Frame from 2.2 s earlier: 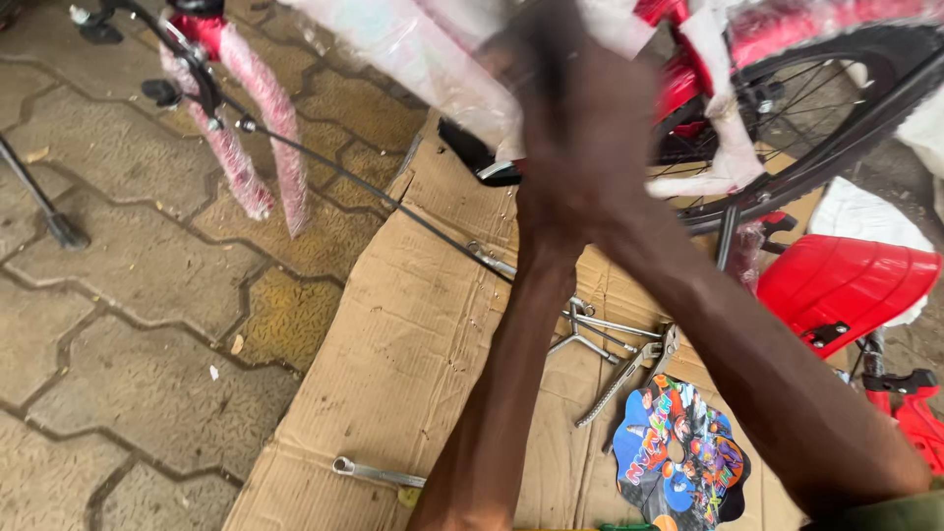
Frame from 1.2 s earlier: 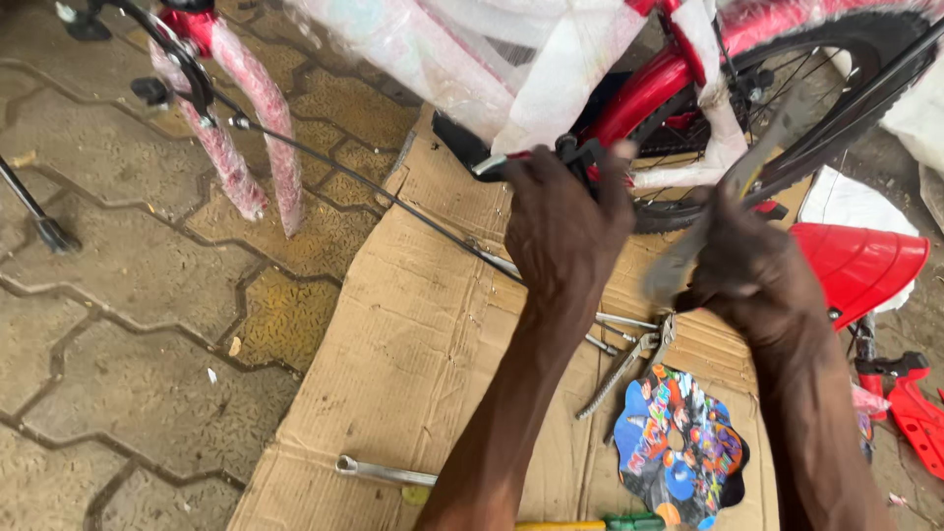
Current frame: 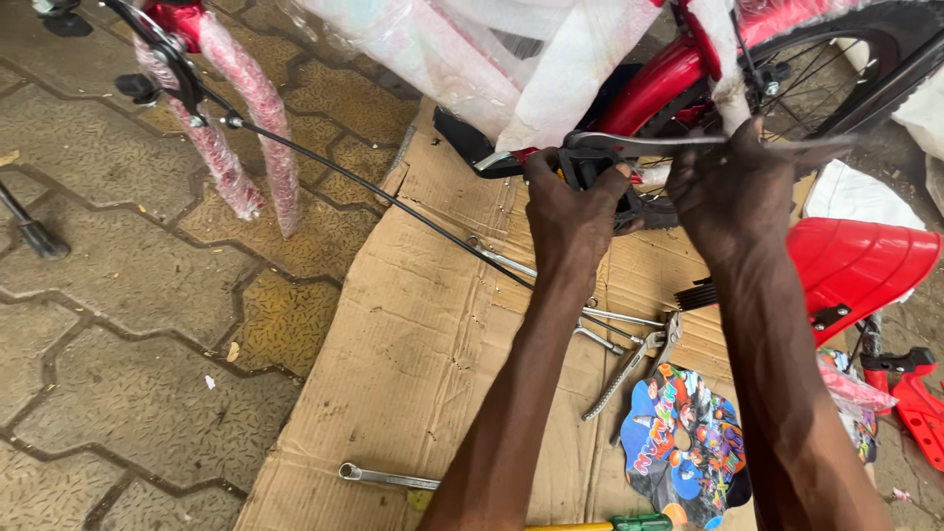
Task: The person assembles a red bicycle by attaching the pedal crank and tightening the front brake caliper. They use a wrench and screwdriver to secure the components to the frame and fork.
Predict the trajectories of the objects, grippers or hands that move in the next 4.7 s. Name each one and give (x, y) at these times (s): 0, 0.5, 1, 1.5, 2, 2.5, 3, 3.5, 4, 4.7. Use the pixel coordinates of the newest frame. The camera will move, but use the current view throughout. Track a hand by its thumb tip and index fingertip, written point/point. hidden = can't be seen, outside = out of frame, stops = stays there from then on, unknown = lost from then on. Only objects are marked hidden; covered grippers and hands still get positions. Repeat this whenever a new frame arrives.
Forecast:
long flat pedal wrench: (708, 145) (450, 201) (734, 66) (725, 144) (681, 69) (472, 54) (699, 145) (437, 189) (711, 48) (536, 53)
black pedal with orange reflectors: (602, 189) (596, 191) (604, 181) (610, 180) (603, 189) (623, 193) (603, 187) (596, 187) (605, 183) (604, 183)
left hand: (630, 166)/(574, 151) (618, 163)/(619, 154) (632, 171)/(579, 163) (638, 162)/(578, 159) (631, 167)/(613, 152) (628, 166)/(623, 168) (632, 163)/(617, 157) (622, 163)/(612, 153) (634, 163)/(623, 155) (625, 166)/(611, 151)
right hand: (766, 126)/(719, 131) (431, 216)/(431, 201) (829, 18)/outside (819, 149)/(759, 128) (703, 28)/(722, 9) (491, 150)/(485, 73) (785, 143)/(711, 125) (438, 188)/(422, 168) (794, 21)/(771, 31) (570, 86)/(579, 80)

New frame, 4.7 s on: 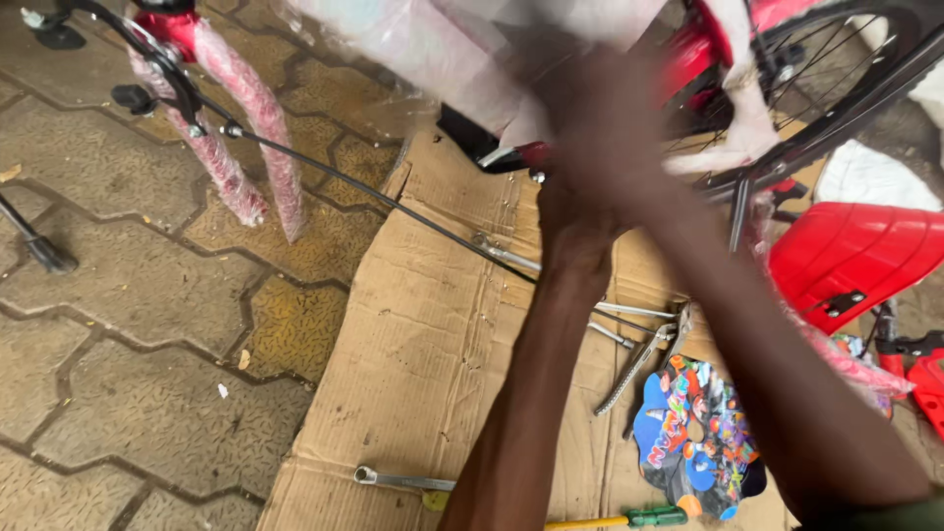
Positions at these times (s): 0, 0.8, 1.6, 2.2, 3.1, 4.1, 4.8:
long flat pedal wrench: (534, 41) (776, 67) (421, 184) (702, 135) (672, 51) (442, 205) (710, 140)
right hand: (571, 75)/(580, 68) (853, 37)/(800, 58) (438, 198)/(445, 191) (739, 116)/(716, 109) outside (430, 205)/(437, 193) (781, 129)/(730, 125)

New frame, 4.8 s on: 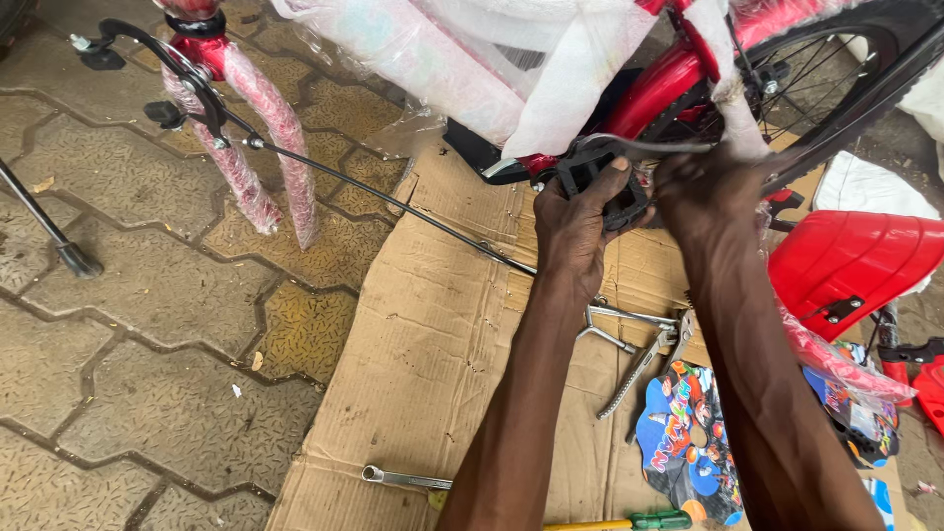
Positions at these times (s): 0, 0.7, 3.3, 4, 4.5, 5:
long flat pedal wrench: (693, 149) (411, 194) (611, 85) (599, 26) (460, 62) (670, 85)
black pedal with orange reflectors: (600, 184) (592, 191) (615, 202) stops
left hand: (624, 164)/(615, 156) (607, 166)/(612, 164) (685, 22)/(662, 40) (507, 63)/(487, 84) (436, 31)/(402, 93) outside/(620, 36)
right hand: (759, 137)/(711, 135) (432, 197)/(430, 188) (753, 123)/(776, 82) (717, 126)/(730, 95) (763, 90)/(778, 45) (838, 72)/(868, 20)

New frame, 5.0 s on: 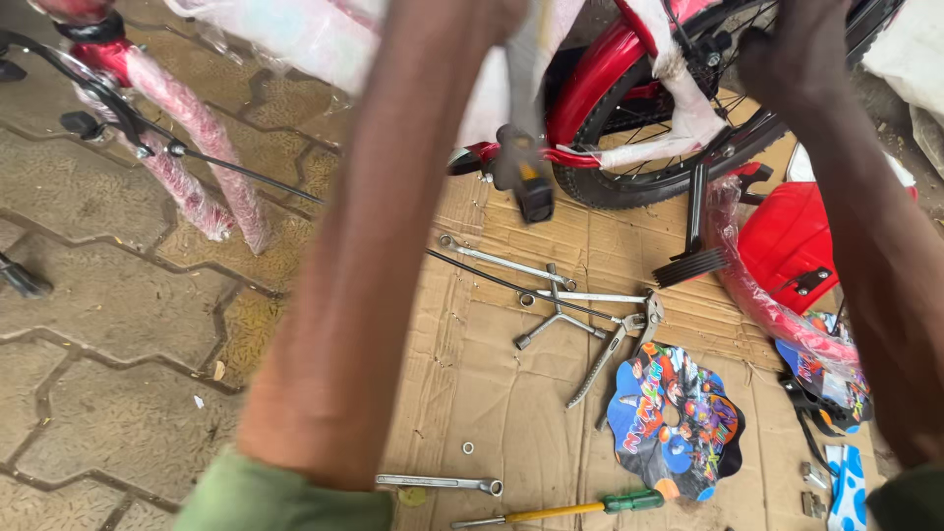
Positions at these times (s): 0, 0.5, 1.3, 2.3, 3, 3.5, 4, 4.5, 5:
long flat pedal wrench: (524, 44) (591, 201) (626, 255) (622, 272) stops
black pedal with orange reflectors: (533, 192) (533, 192) (533, 192) (514, 167) (570, 211) stops
silver ring spanner: (425, 481) (425, 481) (425, 481) (420, 475) (594, 316) (585, 166) (586, 175) (604, 154) (587, 154)
left hand: outside/(515, 6) (646, 112)/(628, 136) (478, 161)/(485, 183) (485, 152)/(500, 150) (530, 174)/(492, 177) (415, 136)/(407, 148) outside/(235, 13) outside/(255, 25) (350, 8)/(265, 29)
right hand: (750, 32)/outside (587, 215)/(603, 165) (615, 254)/(620, 241) (456, 445)/(447, 441) (583, 332)/(583, 305) (564, 168)/(555, 153) (569, 177)/(568, 171) (593, 160)/(579, 141) (561, 151)/(551, 148)

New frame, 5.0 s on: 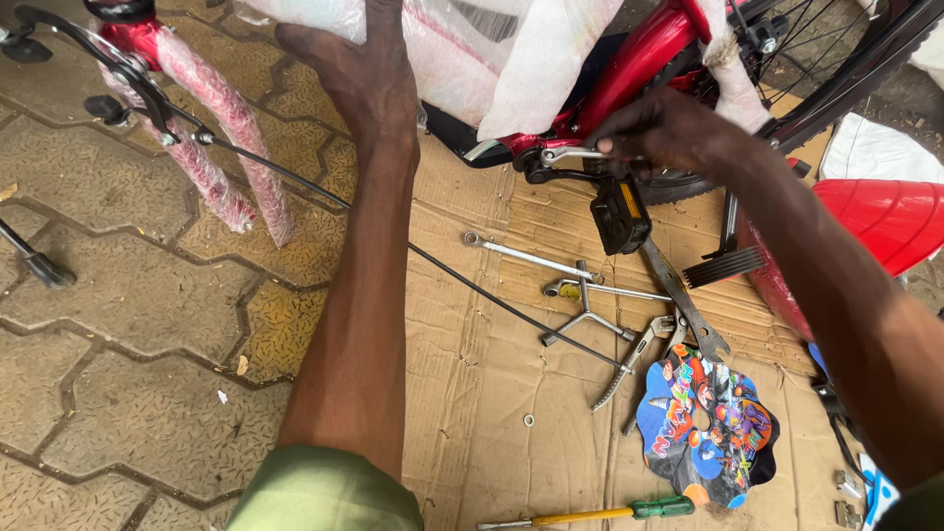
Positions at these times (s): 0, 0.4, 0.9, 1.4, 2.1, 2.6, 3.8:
silver ring spanner: (627, 153) (628, 155) (627, 171) (616, 198) (588, 229) (531, 233) (508, 357)
left hand: outside/(299, 13) outside/(292, 17) outside/(303, 16) outside/(304, 13) outside/(296, 16) outside/(291, 37) outside/(285, 38)
right hand: (601, 150)/(589, 147) (598, 157)/(582, 148) (599, 167)/(581, 157) (588, 187)/(572, 166) (605, 229)/(600, 258) (535, 234)/(515, 247) (545, 349)/(535, 328)

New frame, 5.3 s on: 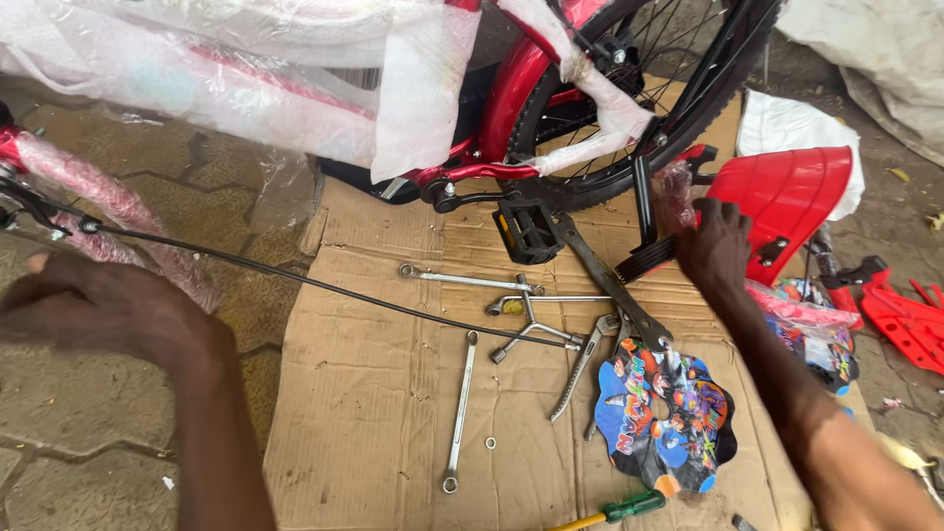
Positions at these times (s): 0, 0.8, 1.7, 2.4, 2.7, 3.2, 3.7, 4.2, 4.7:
red bicycle in white wrapping: (406, 74) (425, 87) (558, 60) (524, 66) (521, 82) stops
black brake caliper with cable: (22, 199) (7, 201) (304, 186) (318, 191) (337, 232) (345, 226) stops
red mudguard in plastic wrap: (730, 273) (812, 300) (762, 361) stops
red plastic seat back: (779, 204) (844, 260) hidden hidden hidden hidden (814, 302) stops
left hand: (35, 256)/(23, 275) (51, 228)/(102, 200) (328, 235)/(375, 248) (347, 285)/(301, 231) (379, 280)/(326, 228) (372, 222)/(289, 212) (373, 213)/(286, 171) (376, 205)/(297, 190) (396, 224)/(300, 170)
right hand: (691, 223)/(699, 204) (782, 304)/(801, 311) (654, 220)/(650, 226) (619, 381)/(574, 372) (604, 99)/(588, 87) (342, 64)/(352, 59) (380, 172)/(366, 176) (376, 178)/(368, 172) (367, 192)/(361, 176)

